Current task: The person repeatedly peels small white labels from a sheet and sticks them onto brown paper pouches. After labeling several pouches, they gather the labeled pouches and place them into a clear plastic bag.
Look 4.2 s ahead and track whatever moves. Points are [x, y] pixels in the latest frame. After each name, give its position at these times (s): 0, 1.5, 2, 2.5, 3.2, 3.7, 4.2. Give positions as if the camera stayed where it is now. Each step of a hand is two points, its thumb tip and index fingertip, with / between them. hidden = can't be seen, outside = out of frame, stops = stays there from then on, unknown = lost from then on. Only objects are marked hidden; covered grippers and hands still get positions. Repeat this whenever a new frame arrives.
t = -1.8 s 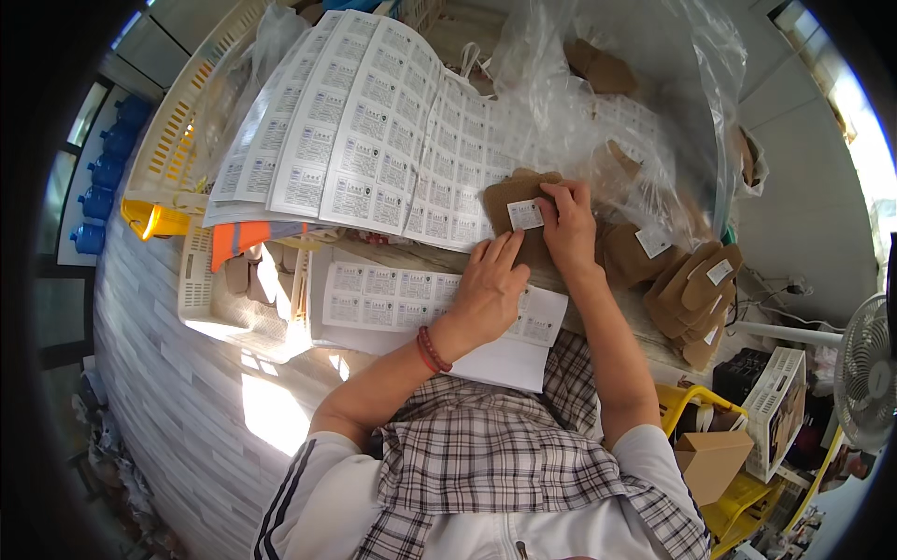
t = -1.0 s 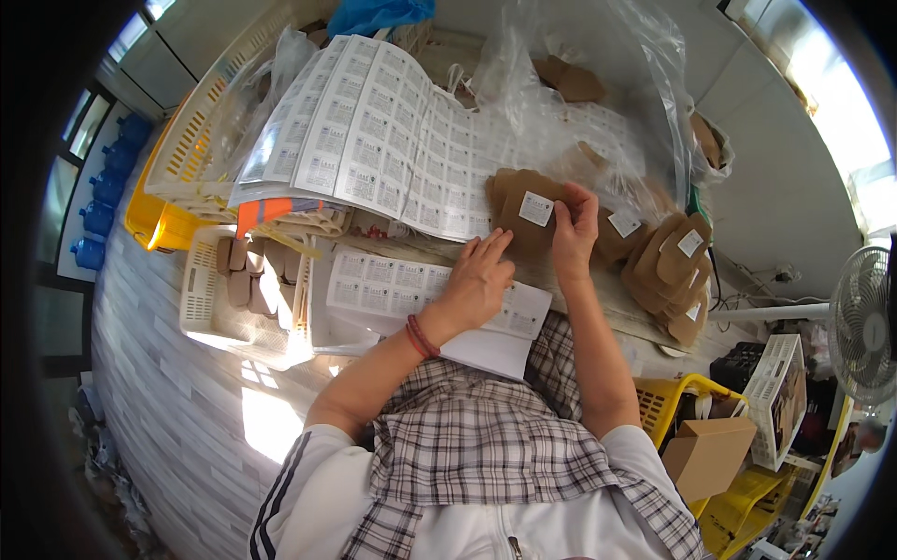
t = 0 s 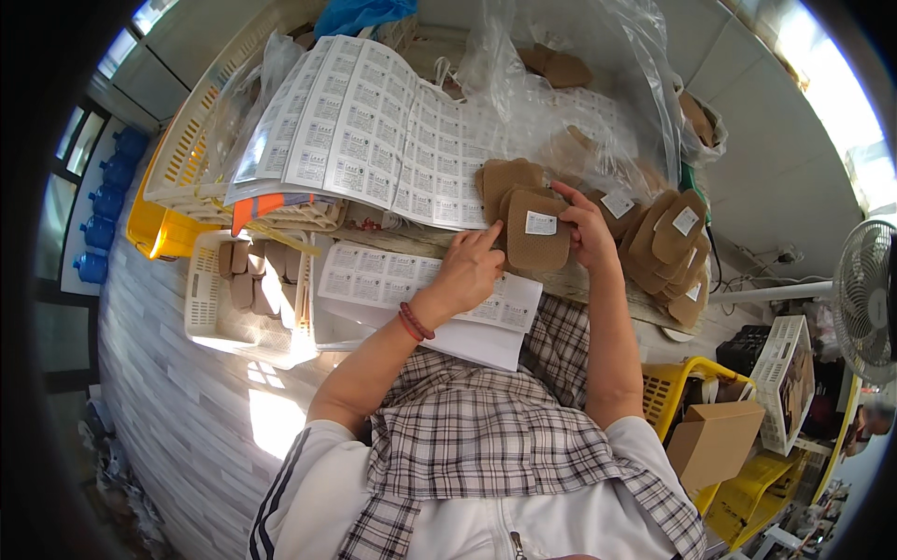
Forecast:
white label backing sheet: [429, 301] [440, 321] [440, 319] [443, 293] stops
brown paper pouch: [537, 232] [664, 227] stops
brown paper pouch: [513, 196] [513, 196] [513, 196] [513, 196] [513, 196] [513, 196] [522, 231]
small white label: [541, 224] [666, 216] stops
small white label: hidden [510, 282] [508, 291] [533, 220] [530, 221] [527, 222] [523, 224]
right hand: [563, 215]/[554, 186] [521, 284]/[526, 276] [523, 302]/[527, 298] [543, 211]/[545, 213] [540, 212]/[543, 212] [534, 217]/[544, 203] [537, 216]/[562, 201]

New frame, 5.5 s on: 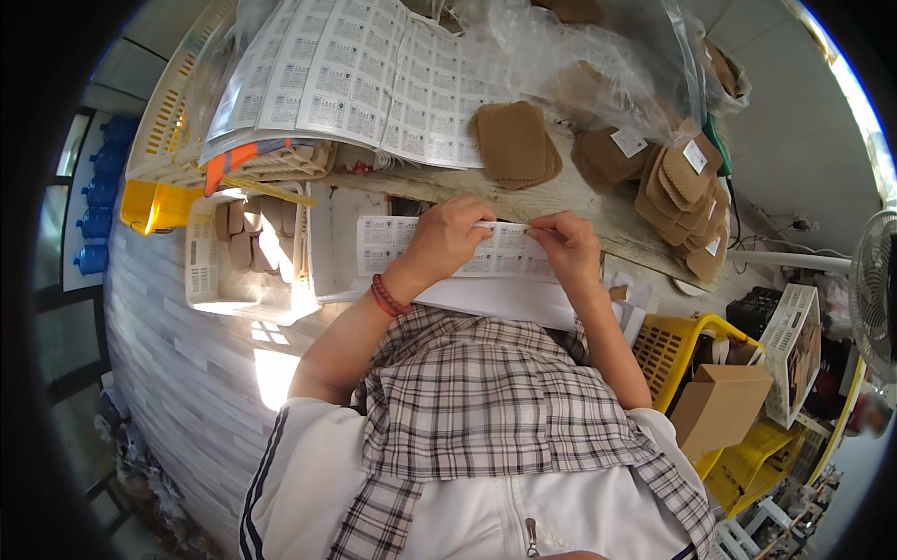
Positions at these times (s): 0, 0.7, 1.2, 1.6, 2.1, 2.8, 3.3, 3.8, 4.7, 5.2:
white label backing sheet: [469, 269] [465, 261] [475, 240] [473, 238] [473, 238] [473, 238] [480, 247] [499, 270] [495, 252] [495, 253]
brown paper pouch: [516, 141] [516, 141] [516, 141] [516, 141] [516, 141] [520, 147] [682, 148] [671, 169] stops
small white label: [513, 230] [566, 232] [520, 133] [518, 138] [516, 135] [517, 141] [686, 142] [674, 160] stops
small white label: hidden hidden hidden hidden hidden hidden hidden [504, 221] [525, 143] [520, 145]
left hand: [489, 229]/[491, 217] [480, 222]/[478, 218] [498, 194]/[497, 194] [498, 193]/[496, 194] [499, 192]/[495, 194] [496, 197]/[496, 199] [494, 207]/[493, 201] [507, 225]/[505, 209] [503, 199]/[498, 201] [500, 198]/[496, 201]
right hand: [532, 234]/[536, 225] [568, 211]/[570, 210] [534, 126]/[535, 127] [531, 129]/[533, 128] [530, 128]/[534, 127] [544, 125]/[553, 121] [715, 146]/[722, 145] [527, 225]/[528, 218] [536, 130]/[536, 131] [529, 132]/[531, 130]

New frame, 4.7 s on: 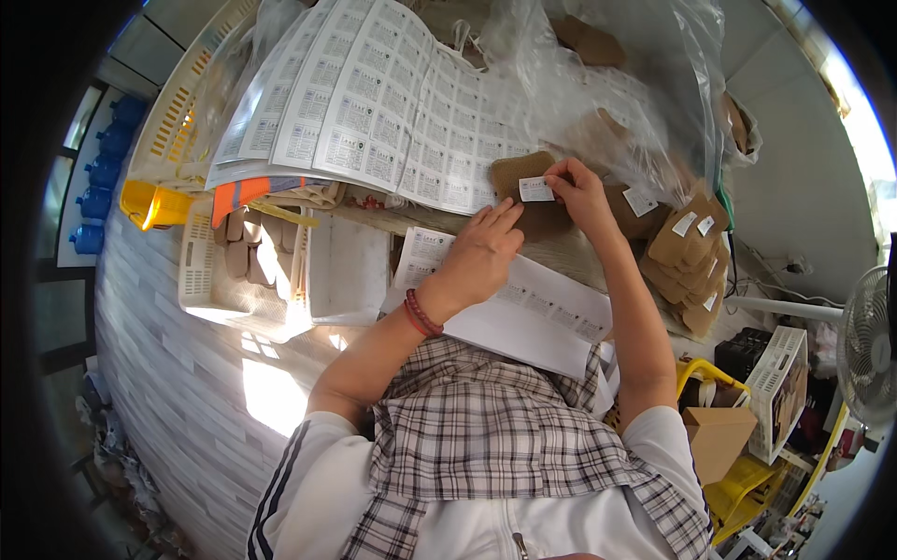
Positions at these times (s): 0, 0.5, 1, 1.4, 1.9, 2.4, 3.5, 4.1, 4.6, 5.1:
white label backing sheet: [499, 301] [499, 301] [499, 301] [499, 301] [499, 301] [499, 301] [511, 329] [512, 326] [525, 324] [527, 320]
brown paper pouch: [533, 195] [533, 195] [533, 195] [533, 195] [529, 195] [577, 194] [689, 221] stops
small white label: [537, 189] [531, 189] [531, 188] [528, 192] [529, 191] [587, 188] [695, 213] stops
small white label: hidden hidden hidden hidden hidden hidden [502, 285] [536, 290] [538, 212] [537, 214]
left hand: [511, 249]/[506, 250] [509, 247]/[505, 250] [511, 247]/[506, 250] [512, 250]/[508, 251] [509, 249]/[507, 250] [506, 248]/[505, 251] [480, 282]/[481, 274] [479, 280]/[477, 275] [506, 266]/[504, 263] [506, 265]/[505, 262]
right hand: [549, 178]/[549, 178] [541, 178]/[543, 175] [541, 178]/[545, 176] [540, 182]/[544, 175] [547, 180]/[552, 173] [620, 186]/[627, 176] [525, 293]/[528, 288] [554, 279]/[556, 279] [552, 201]/[555, 201] [551, 203]/[554, 200]

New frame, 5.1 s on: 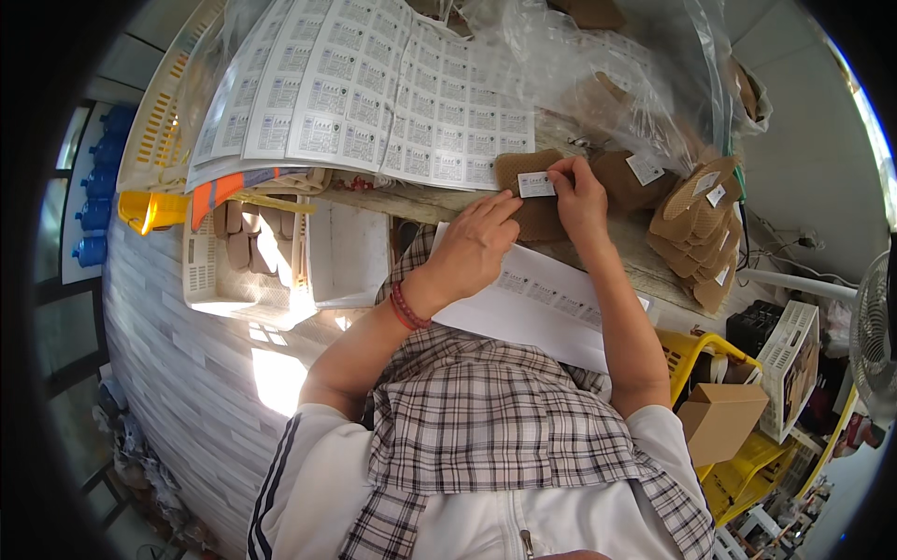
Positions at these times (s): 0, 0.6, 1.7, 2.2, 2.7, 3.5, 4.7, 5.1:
brown paper pouch: [535, 196] [535, 196] [542, 199] [591, 204] [709, 205] stops
small white label: [537, 185] [535, 186] [538, 183] [596, 189] [715, 198] stops
small white label: hidden hidden hidden hidden hidden [488, 279] [556, 188] [554, 188]
left hand: [505, 241]/[503, 237] [507, 238]/[504, 237] [505, 241]/[502, 240] [500, 245]/[502, 237] [503, 258]/[503, 247] [469, 251]/[469, 247] [515, 232]/[516, 231] [519, 233]/[517, 233]
right hand: [551, 173]/[555, 170] [550, 175]/[555, 173] [568, 173]/[570, 166] [649, 196]/[667, 174] [652, 226]/[674, 215] [512, 285]/[512, 290] [571, 178]/[575, 177] [569, 177]/[572, 177]

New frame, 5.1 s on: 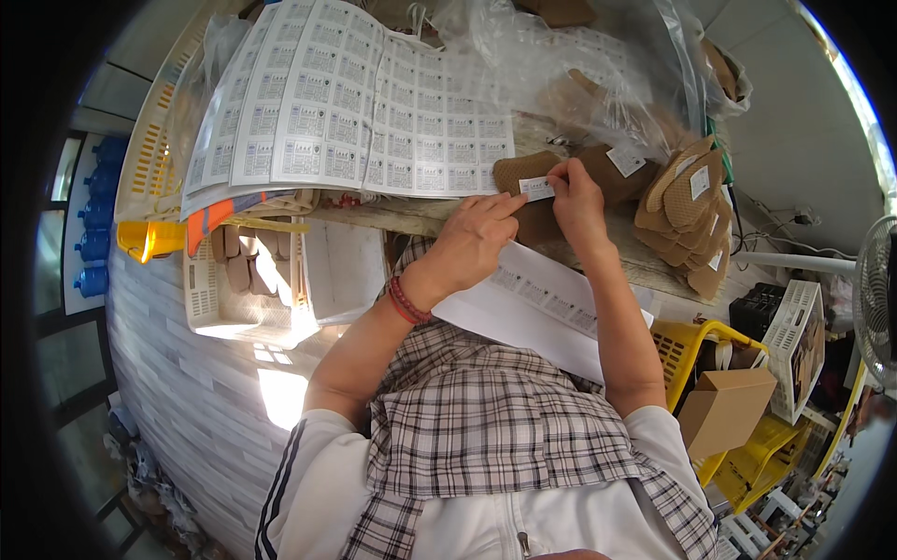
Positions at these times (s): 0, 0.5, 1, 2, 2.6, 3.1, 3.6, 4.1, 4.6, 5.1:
brown paper pouch: [534, 197] [534, 197] [534, 197] [523, 208] [529, 209] [719, 188] [700, 190] stops
small white label: [537, 189] [534, 191] [534, 192] [520, 195] [533, 196] [729, 187] [708, 184] stops
small white label: hidden hidden hidden hidden hidden hidden [455, 271] [463, 275] [536, 222] [530, 192]
left hand: [505, 236]/[504, 236] [500, 239]/[506, 235] [502, 241]/[502, 240] [482, 248]/[482, 248] [473, 264]/[469, 261] [473, 266]/[477, 258] [452, 281]/[457, 252] [445, 268]/[457, 267] [443, 256]/[447, 251] [501, 241]/[513, 219]
right hand: [552, 177]/[555, 176] [550, 180]/[555, 169] [549, 183]/[555, 171] [548, 186]/[553, 179] [564, 188]/[569, 181] [745, 201]/[760, 195] [479, 275]/[486, 264] [481, 280]/[485, 283] [552, 217]/[555, 220] [546, 180]/[549, 180]

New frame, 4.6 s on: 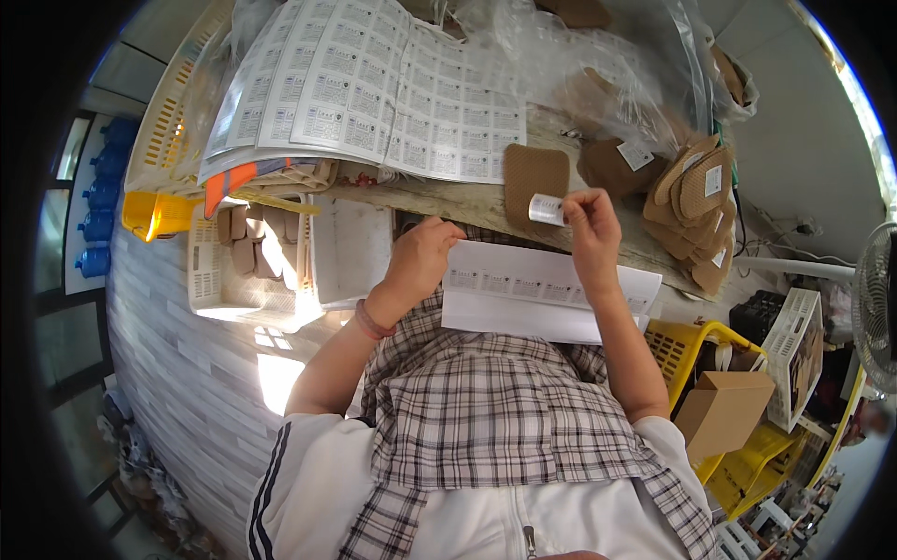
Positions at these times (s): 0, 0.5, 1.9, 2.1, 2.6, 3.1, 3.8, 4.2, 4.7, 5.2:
white label backing sheet: [547, 291] [547, 292] [547, 292] [547, 292] [547, 292] [547, 292] [528, 296] [500, 312] [456, 307] [441, 312]
brown paper pouch: [535, 185] [535, 185] [535, 185] [535, 185] [533, 191] [707, 184] stops
brown paper pouch: hidden hidden hidden hidden hidden [522, 196] [501, 207] stops
small white label: [547, 210] [541, 184] [537, 187] [536, 183] [539, 177] [716, 184] stops
left hand: [454, 240]/[458, 235] [512, 226]/[524, 205] [525, 235]/[533, 193] [523, 236]/[532, 192] [514, 204]/[508, 151] [519, 255]/[532, 232] [493, 272]/[518, 248] [462, 284]/[458, 277] [394, 284]/[389, 278] [359, 291]/[358, 289]
right hand: [562, 205]/[565, 208] [556, 172]/[560, 172] [553, 176]/[560, 162] [556, 174]/[558, 167] [567, 170]/[570, 166] [750, 201]/[768, 200] [569, 296]/[582, 259] [556, 296]/[564, 283] [515, 294]/[530, 287] [515, 296]/[513, 285]

